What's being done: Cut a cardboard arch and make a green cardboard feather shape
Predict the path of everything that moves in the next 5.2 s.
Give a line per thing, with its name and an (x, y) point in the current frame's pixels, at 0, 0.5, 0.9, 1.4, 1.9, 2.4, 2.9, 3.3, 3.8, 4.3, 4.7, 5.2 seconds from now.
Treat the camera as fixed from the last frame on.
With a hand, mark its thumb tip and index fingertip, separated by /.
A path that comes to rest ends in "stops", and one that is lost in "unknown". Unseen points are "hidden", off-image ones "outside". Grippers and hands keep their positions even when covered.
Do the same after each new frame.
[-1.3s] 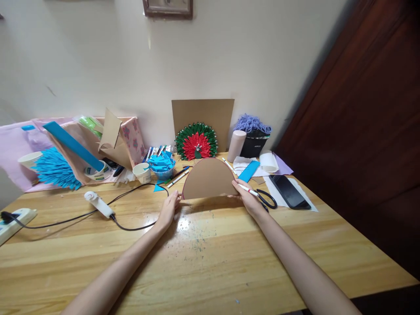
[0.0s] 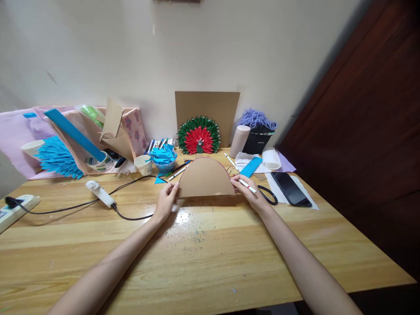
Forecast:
brown cardboard arch: (205, 179) (205, 176) (206, 194) (206, 194) (206, 194) (206, 194) (204, 182) (208, 176) (208, 182) (192, 175) stops
white marker with red tip: (245, 185) (247, 185) (244, 185) (223, 197) (220, 207) (177, 176) (181, 171) stops
black scissors: (262, 192) (262, 192) (262, 192) (262, 192) (262, 192) (252, 190) (279, 176) (240, 180) (238, 184) (225, 191) (222, 198) (222, 198)
left hand: (180, 184)/(182, 188) (190, 193)/(190, 187) (175, 188)/(177, 181) (194, 202)/(200, 199) (199, 211)/(200, 213) (186, 191)/(177, 187) (191, 184)/(188, 183) (194, 179)/(193, 177) (195, 189)/(193, 183) (199, 185)/(197, 183) stops
right hand: (232, 181)/(232, 183) (233, 179)/(234, 183) (234, 178)/(234, 180) (214, 194)/(214, 197) (207, 209)/(209, 211) (256, 192)/(261, 190) (262, 177)/(265, 179) (228, 182)/(234, 182) (227, 185)/(234, 185) (223, 182)/(214, 195) (230, 189)/(212, 205) (225, 192)/(216, 206)

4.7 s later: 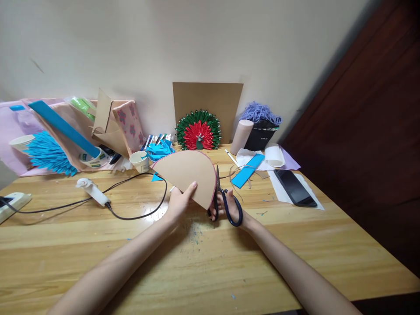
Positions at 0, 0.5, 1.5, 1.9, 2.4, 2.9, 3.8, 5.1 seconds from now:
left hand: (196, 182)/(195, 180) (197, 183)/(196, 179) (196, 183)/(195, 177) (195, 183)/(194, 177) (194, 182)/(195, 179) (191, 182)/(192, 177) (188, 184)/(190, 176) (183, 183)/(184, 177)
right hand: (230, 189)/(211, 205) (225, 192)/(215, 206) (227, 189)/(217, 203) (221, 191)/(218, 203) (227, 187)/(217, 201) (232, 186)/(218, 202) (223, 191)/(218, 204) (220, 194)/(219, 205)

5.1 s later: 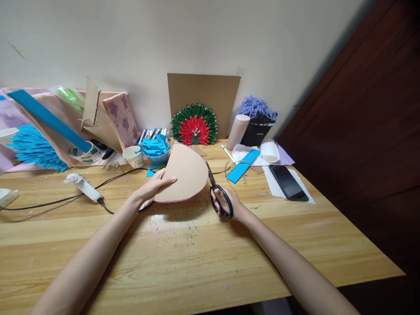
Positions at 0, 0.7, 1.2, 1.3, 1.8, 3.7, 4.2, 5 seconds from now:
brown cardboard arch: (184, 175) (190, 168) (202, 175) (202, 176) (202, 174) (197, 166) (189, 152) (189, 155)
black scissors: (217, 191) (227, 184) (235, 178) (233, 178) (236, 176) (243, 173) (226, 186) (226, 187)
left hand: (177, 178)/(178, 173) (194, 179)/(202, 181) (184, 183)/(182, 179) (185, 185)/(184, 181) (185, 184)/(185, 182) (177, 175)/(180, 175) (168, 163)/(167, 167) (168, 164)/(167, 168)
right hand: (215, 189)/(214, 200) (211, 182)/(213, 182) (224, 178)/(226, 176) (222, 180)/(225, 178) (225, 178)/(227, 176) (246, 160)/(230, 173) (236, 177)/(217, 193) (232, 179)/(221, 194)

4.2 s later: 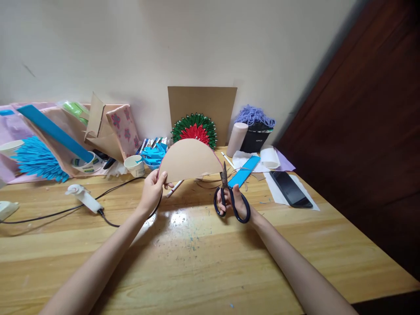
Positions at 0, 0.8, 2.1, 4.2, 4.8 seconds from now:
brown cardboard arch: (190, 161) (190, 164) (190, 167) hidden (184, 175)
black scissors: (228, 194) (228, 195) (224, 197) (219, 202) (220, 200)
left hand: (169, 172)/(169, 176) (169, 173)/(168, 177) (167, 172)/(160, 180) unknown
right hand: (237, 185)/(219, 201) (233, 187)/(223, 202) (222, 191)/(220, 204) (222, 194)/(213, 208) (223, 193)/(215, 209)

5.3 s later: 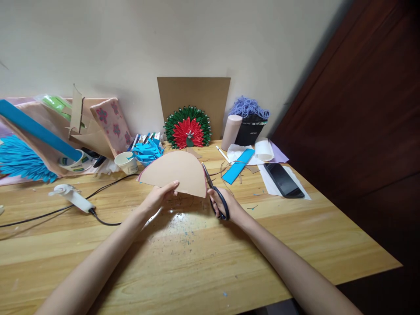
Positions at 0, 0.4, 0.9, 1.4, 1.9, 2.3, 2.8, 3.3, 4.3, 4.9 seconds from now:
brown cardboard arch: (177, 172) (192, 171) (198, 177) (185, 162) (190, 175) (178, 166) (182, 171) (181, 174) (181, 170) (179, 168)
black scissors: (214, 193) (230, 181) (222, 191) (228, 181) (214, 189) (222, 184) (214, 193) (217, 196) (217, 196) hidden
left hand: (180, 182)/(175, 195) (178, 183)/(176, 181) (172, 185)/(172, 186) (173, 181)/(172, 181) (175, 180)/(179, 181) (174, 179)/(173, 178) (185, 188)/(181, 183) (186, 190)/(180, 183) (184, 185)/(179, 178) (178, 181)/(176, 177)
right hand: (208, 187)/(211, 200) (215, 183)/(222, 183) (219, 186)/(226, 186) (224, 171)/(223, 175) (210, 191)/(213, 185) (228, 168)/(213, 184) (225, 176)/(205, 193) (226, 181)/(209, 192) (221, 181)/(211, 192) unknown

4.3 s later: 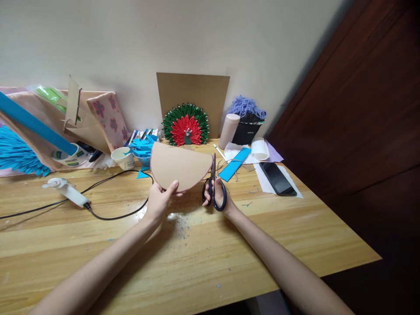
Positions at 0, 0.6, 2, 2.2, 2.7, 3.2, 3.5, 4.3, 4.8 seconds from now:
brown cardboard arch: (178, 166) (177, 164) (187, 171) (186, 168) (183, 168) (191, 192) (191, 192) (193, 191) (183, 196)
white marker with red tip: hidden hidden hidden hidden hidden (169, 175) (173, 168) (238, 210) (234, 198)
black scissors: (214, 185) hidden (226, 174) (230, 171) (226, 171) (227, 180) stops
left hand: (181, 181)/(176, 174) (175, 177)/(173, 173) (170, 177)/(175, 170) (168, 175)/(172, 169) (169, 177)/(170, 171) (167, 184)/(164, 181) (165, 182)/(166, 184) (178, 185)/(182, 191) (165, 191)/(167, 197)

